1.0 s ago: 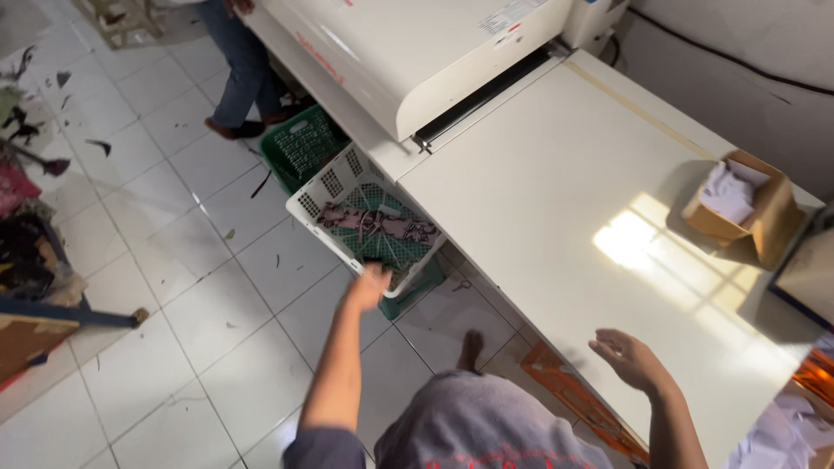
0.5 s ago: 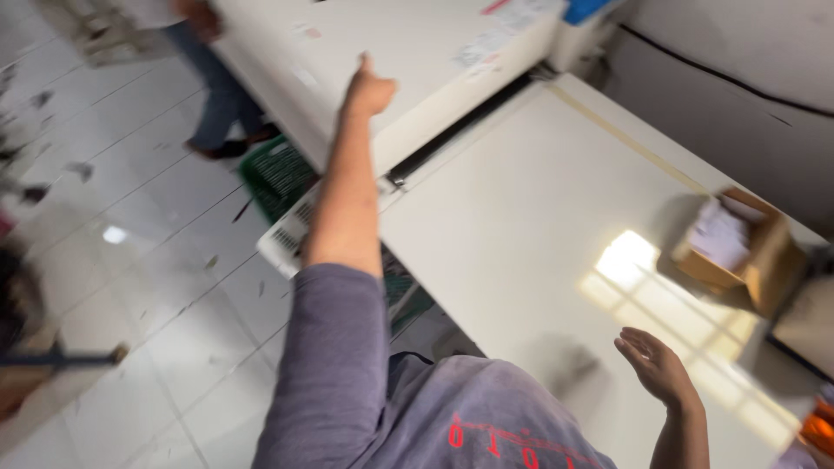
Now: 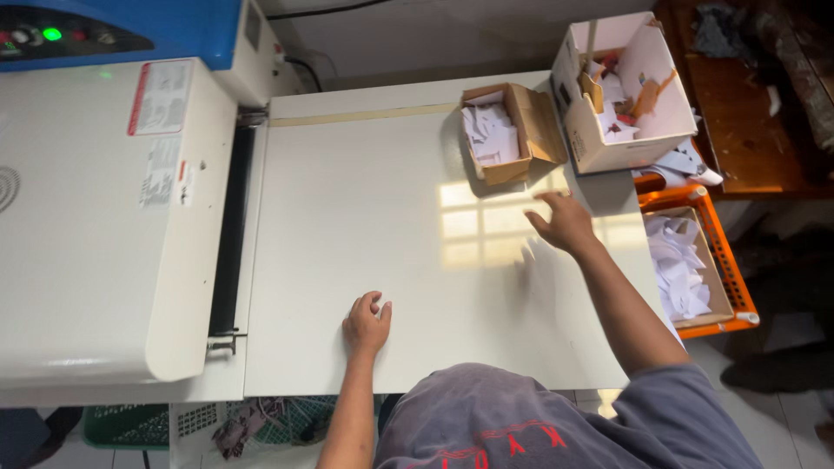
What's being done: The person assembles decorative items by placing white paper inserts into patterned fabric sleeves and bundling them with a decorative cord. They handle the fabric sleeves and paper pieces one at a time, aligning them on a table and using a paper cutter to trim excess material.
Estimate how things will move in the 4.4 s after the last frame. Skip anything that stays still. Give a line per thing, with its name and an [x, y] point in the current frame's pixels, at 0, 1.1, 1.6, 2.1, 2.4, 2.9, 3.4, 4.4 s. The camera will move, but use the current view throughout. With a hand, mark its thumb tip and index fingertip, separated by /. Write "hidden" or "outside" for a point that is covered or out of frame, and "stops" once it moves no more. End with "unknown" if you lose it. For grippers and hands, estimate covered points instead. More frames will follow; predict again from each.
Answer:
small brown cardboard box of paper pieces: [504, 133] [655, 58] [647, 78] [625, 99] [617, 109] [690, 268] outside outside
large white cardboard box: [622, 94] [622, 94] [622, 94] [615, 104] [600, 103] [666, 241] outside outside
left hand: [390, 297]/[379, 289] [387, 294]/[378, 296] [387, 294]/[378, 296] [386, 298]/[377, 299] [385, 293]/[375, 296] [390, 302]/[380, 306] [566, 299]/[543, 282] unknown
right hand: [521, 210]/[531, 192] [697, 73]/[694, 74] [689, 89]/[693, 90] [600, 162]/[608, 141] [590, 144]/[587, 147] [669, 341]/[673, 340] outside outside

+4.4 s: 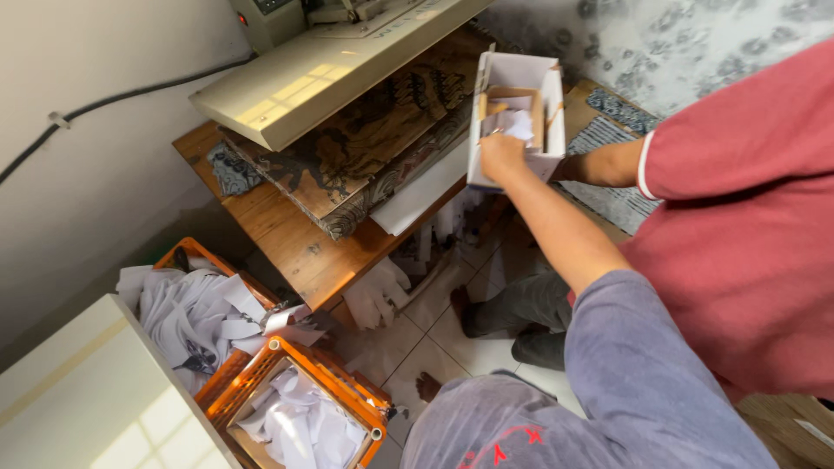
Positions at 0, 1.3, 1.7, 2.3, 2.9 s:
large white cardboard box: [516, 120] [528, 25] [532, 27] hidden hidden
right hand: [484, 149]/[481, 146] [540, 38]/[539, 11] [574, 22]/[583, 21] [391, 17]/[390, 14] outside

